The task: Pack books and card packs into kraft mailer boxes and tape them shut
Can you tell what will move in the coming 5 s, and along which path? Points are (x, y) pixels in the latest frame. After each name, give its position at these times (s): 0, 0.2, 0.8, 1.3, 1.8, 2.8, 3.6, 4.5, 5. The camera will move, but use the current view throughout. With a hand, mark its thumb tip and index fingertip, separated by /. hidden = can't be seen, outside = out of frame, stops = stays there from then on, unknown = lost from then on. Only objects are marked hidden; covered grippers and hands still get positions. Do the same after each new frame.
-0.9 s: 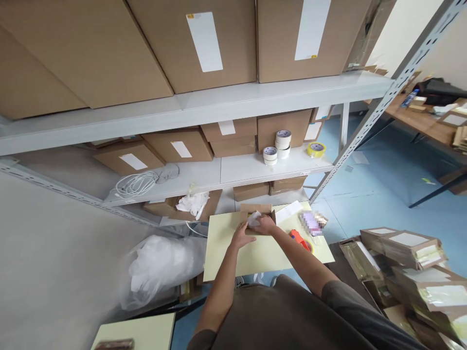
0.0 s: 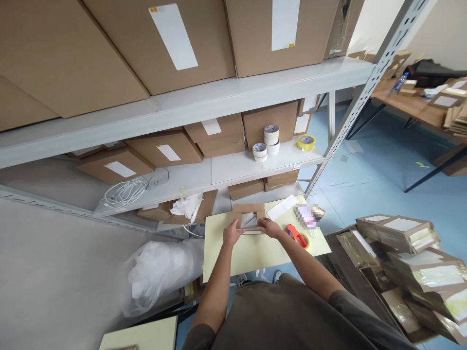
small kraft mailer box: (250, 220) (250, 220) (252, 224) (253, 224) (250, 221) (250, 230) stops
orange and blue tape dispenser: (296, 235) (296, 235) (296, 235) (296, 235) (292, 232) (276, 221) (251, 229) (265, 227) (264, 229)
left hand: (244, 230)/(239, 220) (243, 226)/(236, 206) (243, 226)/(240, 213) (243, 228)/(241, 217) (244, 229)/(241, 216) (240, 239)/(241, 226) (238, 223)/(241, 221) (219, 223)/(223, 227) (228, 228)/(231, 232)
right hand: (258, 228)/(258, 222) (261, 223)/(260, 218) (265, 226)/(265, 211) (263, 227)/(263, 216) (291, 233)/(295, 229) (274, 232)/(277, 224) (250, 236)/(252, 232) (262, 230)/(268, 229) (261, 231)/(268, 229)

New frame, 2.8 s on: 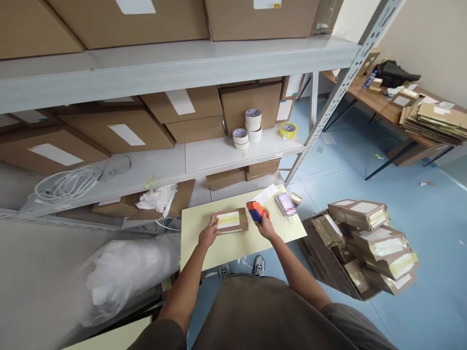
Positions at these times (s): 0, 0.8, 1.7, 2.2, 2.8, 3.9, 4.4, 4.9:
small kraft mailer box: (230, 222) (229, 224) (227, 224) (227, 224) (229, 223) (228, 222) (202, 228) (221, 227)
orange and blue tape dispenser: (256, 211) (231, 221) (245, 218) (245, 220) (242, 217) (260, 216) (203, 224) (236, 224)
left hand: (219, 232)/(220, 219) (216, 215)/(220, 214) (195, 217)/(200, 221) (206, 222)/(209, 225) (209, 223)/(210, 224) (213, 219)/(212, 219) (187, 219)/(194, 220) (210, 218)/(215, 218)
right hand: (254, 222)/(257, 214) (229, 228)/(231, 224) (242, 222)/(249, 220) (242, 222)/(248, 220) (239, 220)/(246, 218) (254, 217)/(265, 217) (196, 225)/(209, 221) unknown

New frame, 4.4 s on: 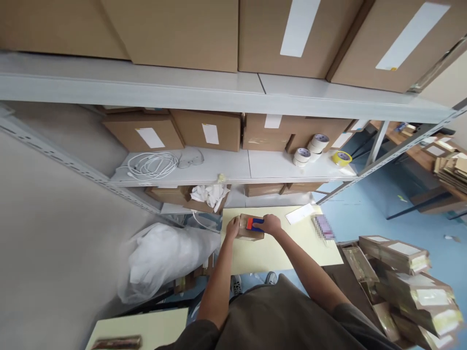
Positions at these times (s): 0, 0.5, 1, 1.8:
small kraft mailer box: (250, 228) (269, 232) (286, 232) (261, 232)
orange and blue tape dispenser: (255, 225) (287, 232) (319, 240) (263, 230)
left hand: (238, 216)/(240, 219) (261, 220)/(261, 222) (277, 221)/(277, 224) (253, 224)/(249, 222)

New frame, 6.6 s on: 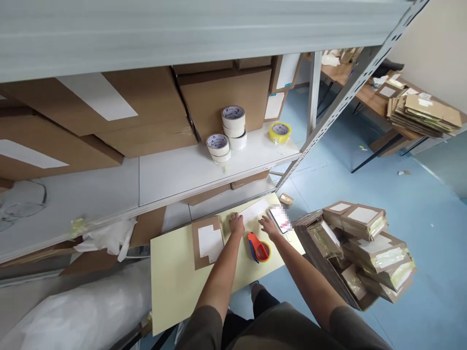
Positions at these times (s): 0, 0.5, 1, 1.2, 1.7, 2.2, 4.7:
white label sheet: (254, 211) (250, 213) (254, 220) (252, 224) (266, 217) (253, 230) (241, 225)
white shipping label: hidden hidden hidden hidden (240, 225) (246, 241) (226, 268)
left hand: (242, 225)/(244, 221) (237, 226)/(240, 222) (249, 220)/(247, 219) (249, 224)/(245, 223) (251, 219)/(247, 215) (250, 244)/(245, 243) (226, 268)/(228, 269)
right hand: (258, 220)/(258, 217) (254, 210)/(257, 215) (259, 220)/(264, 220) (263, 219)/(269, 222) (275, 215)/(277, 219) (253, 233)/(255, 232) (225, 273)/(229, 270)

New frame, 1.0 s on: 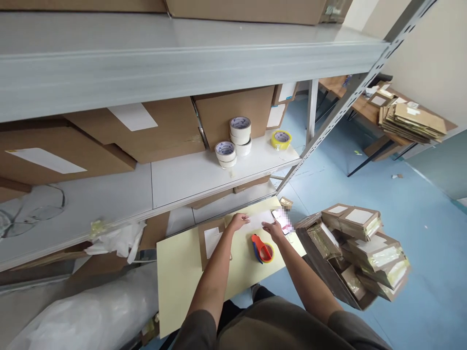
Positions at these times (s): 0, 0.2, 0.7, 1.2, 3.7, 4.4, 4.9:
white label sheet: (257, 222) (256, 225) (268, 218) (257, 231) (244, 226) stops
white shipping label: hidden hidden (244, 226) (252, 240) (235, 264) (162, 267) (96, 312)
label backing paper: hidden hidden hidden hidden hidden (217, 245) (172, 243)
left hand: (253, 221)/(250, 220) (253, 225)/(249, 224) (255, 220)/(251, 216) (256, 243)/(250, 242) (236, 263)/(237, 265) (152, 275)/(164, 276) (86, 326)/(108, 317)
right hand: (263, 221)/(267, 221) (267, 220)/(272, 223) (278, 216)/(280, 219) (259, 232)/(260, 231) (235, 268)/(239, 266) (217, 247)/(223, 239) unknown

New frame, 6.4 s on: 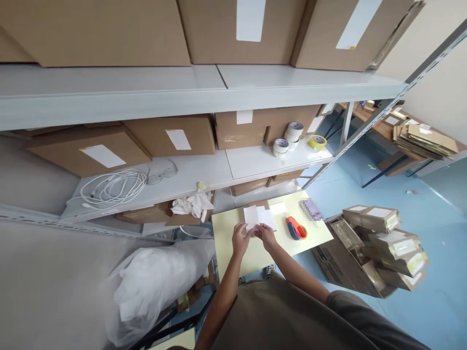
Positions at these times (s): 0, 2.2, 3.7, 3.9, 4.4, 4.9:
small kraft mailer box: (258, 216) (262, 215) (250, 214) (268, 207) (346, 213) (376, 218)
white shipping label: (252, 218) (264, 220) hidden hidden hidden hidden
left hand: (252, 229)/(249, 226) (255, 222)/(254, 217) (250, 216)/(245, 211) (266, 210)/(261, 203) (346, 217)/(338, 208) (379, 222)/(361, 216)
right hand: (255, 224)/(258, 228) (268, 234)/(261, 226) unknown

